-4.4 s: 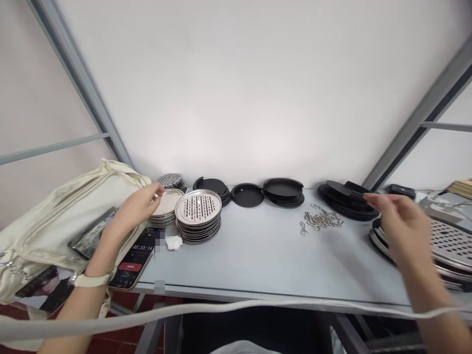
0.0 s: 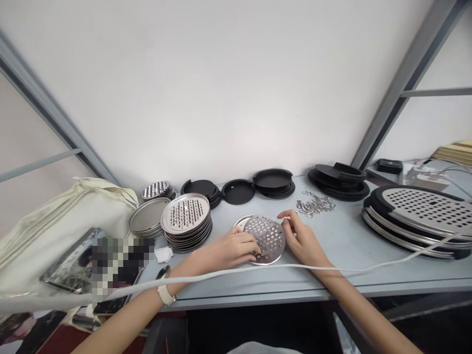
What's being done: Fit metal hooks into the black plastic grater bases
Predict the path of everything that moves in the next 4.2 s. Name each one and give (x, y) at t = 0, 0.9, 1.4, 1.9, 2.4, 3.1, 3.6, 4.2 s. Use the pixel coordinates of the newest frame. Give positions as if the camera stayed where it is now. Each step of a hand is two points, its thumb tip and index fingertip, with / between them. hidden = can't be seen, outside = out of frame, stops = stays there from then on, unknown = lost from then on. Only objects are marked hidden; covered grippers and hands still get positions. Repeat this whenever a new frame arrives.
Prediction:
plain round steel tray: (258, 240) (258, 240) (257, 240) (257, 240) (256, 240) (259, 233) stops
spiked steel insert disc: (264, 240) (260, 240) (257, 237) (257, 237) (257, 237) (258, 231) stops
left hand: (256, 258)/(260, 259) (236, 222)/(244, 218) (236, 224)/(243, 221) (236, 224)/(243, 221) (237, 225)/(245, 221) stops
right hand: (283, 222)/(278, 221) (276, 225)/(274, 227) (273, 231)/(270, 225) (274, 227)/(270, 227) (270, 232)/(267, 225) (269, 233)/(270, 220) (272, 230)/(271, 215) (271, 231)/(266, 224)

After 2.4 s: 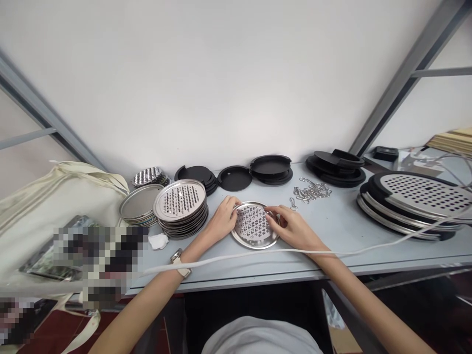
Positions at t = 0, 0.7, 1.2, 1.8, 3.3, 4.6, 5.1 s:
plain round steel tray: (254, 226) (257, 219) stops
spiked steel insert disc: (254, 223) (257, 217) stops
right hand: (268, 218)/(264, 211) (266, 219)/(267, 206) (269, 216)/(269, 202) (268, 217)/(263, 211) (271, 216)/(271, 210) stops

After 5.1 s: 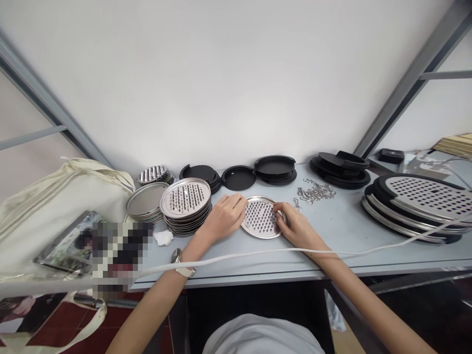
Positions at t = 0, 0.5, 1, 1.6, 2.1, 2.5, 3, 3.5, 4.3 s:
perforated round steel lid: (185, 198) (186, 196) (186, 194) (216, 187) (242, 196) (244, 188) stops
left hand: (243, 209)/(247, 207) (207, 209)/(206, 205) (201, 204)/(207, 198) (207, 212)/(213, 211) (229, 205)/(231, 205) (248, 202)/(259, 202) (245, 201)/(252, 200) stops
right hand: (279, 216)/(274, 213) (280, 215)/(278, 210) (277, 216)/(278, 210) (278, 216)/(277, 209) (269, 226)/(260, 218) (265, 233)/(255, 218) (266, 231)/(258, 222) (262, 236)/(249, 227) (262, 237)/(249, 228)

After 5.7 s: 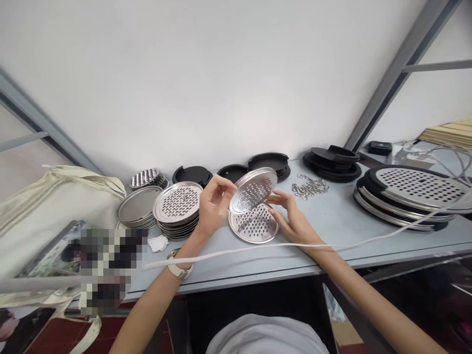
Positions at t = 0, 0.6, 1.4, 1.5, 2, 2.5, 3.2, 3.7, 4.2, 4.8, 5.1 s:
perforated round steel lid: (253, 191) (258, 211) (255, 218) (255, 218) (255, 218) (255, 218) (257, 217) (260, 217) (260, 212) (250, 206) (259, 207)
left hand: (234, 188)/(234, 191) (233, 198)/(236, 198) (234, 205)/(235, 207) (234, 205)/(235, 206) (234, 204)/(235, 206) (234, 204)/(235, 207) (237, 198)/(238, 202) (240, 199)/(242, 199) (241, 211)/(242, 206) (227, 192)/(232, 194) (237, 191)/(238, 199)
right hand: (271, 211)/(273, 192) (277, 204)/(273, 198) (272, 209)/(266, 205) (272, 209)/(266, 205) (272, 209)/(266, 204) (272, 209)/(265, 202) (272, 207)/(270, 196) (279, 207)/(276, 199) (282, 210)/(279, 202) (269, 214)/(270, 216) (282, 202)/(281, 194)

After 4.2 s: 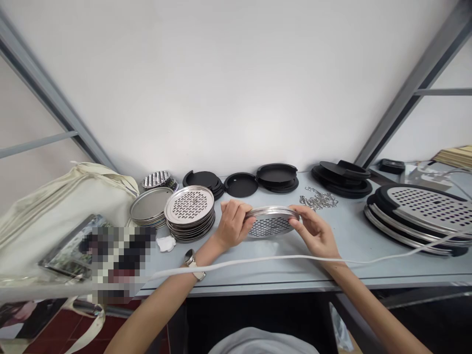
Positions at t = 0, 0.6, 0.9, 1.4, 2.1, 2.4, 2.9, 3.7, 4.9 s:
perforated round steel lid: (270, 220) (260, 214) (269, 216) (280, 222) (279, 206) (284, 204) (282, 206) (282, 211) (273, 224)
black plastic round base: (241, 185) (241, 185) (241, 185) (241, 185) (241, 185) (241, 185) (242, 184) (255, 222) (258, 222)
left hand: (251, 218)/(251, 213) (238, 198)/(242, 201) (247, 198)/(248, 206) (260, 207)/(257, 220) (248, 203)/(249, 216) (243, 190)/(243, 192) (236, 182)/(234, 183) (245, 224)/(237, 215) (243, 203)/(245, 204)
right hand: (292, 220)/(289, 212) (278, 223)/(279, 225) (292, 213)/(291, 205) (302, 208)/(302, 205) (297, 212)/(296, 207) (301, 209)/(300, 206) (300, 211)/(298, 207) (300, 211)/(300, 211) (290, 219)/(286, 213)

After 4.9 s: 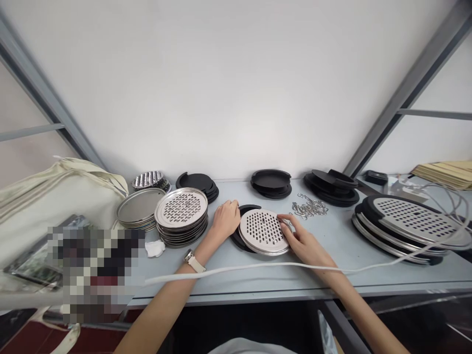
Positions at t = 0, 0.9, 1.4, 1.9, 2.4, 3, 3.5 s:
right hand: (282, 225)/(278, 219) (283, 232)/(282, 218) (280, 253)/(281, 219) (279, 253)/(281, 218) (273, 251)/(279, 220) (272, 252)/(277, 221) (265, 252)/(277, 219)

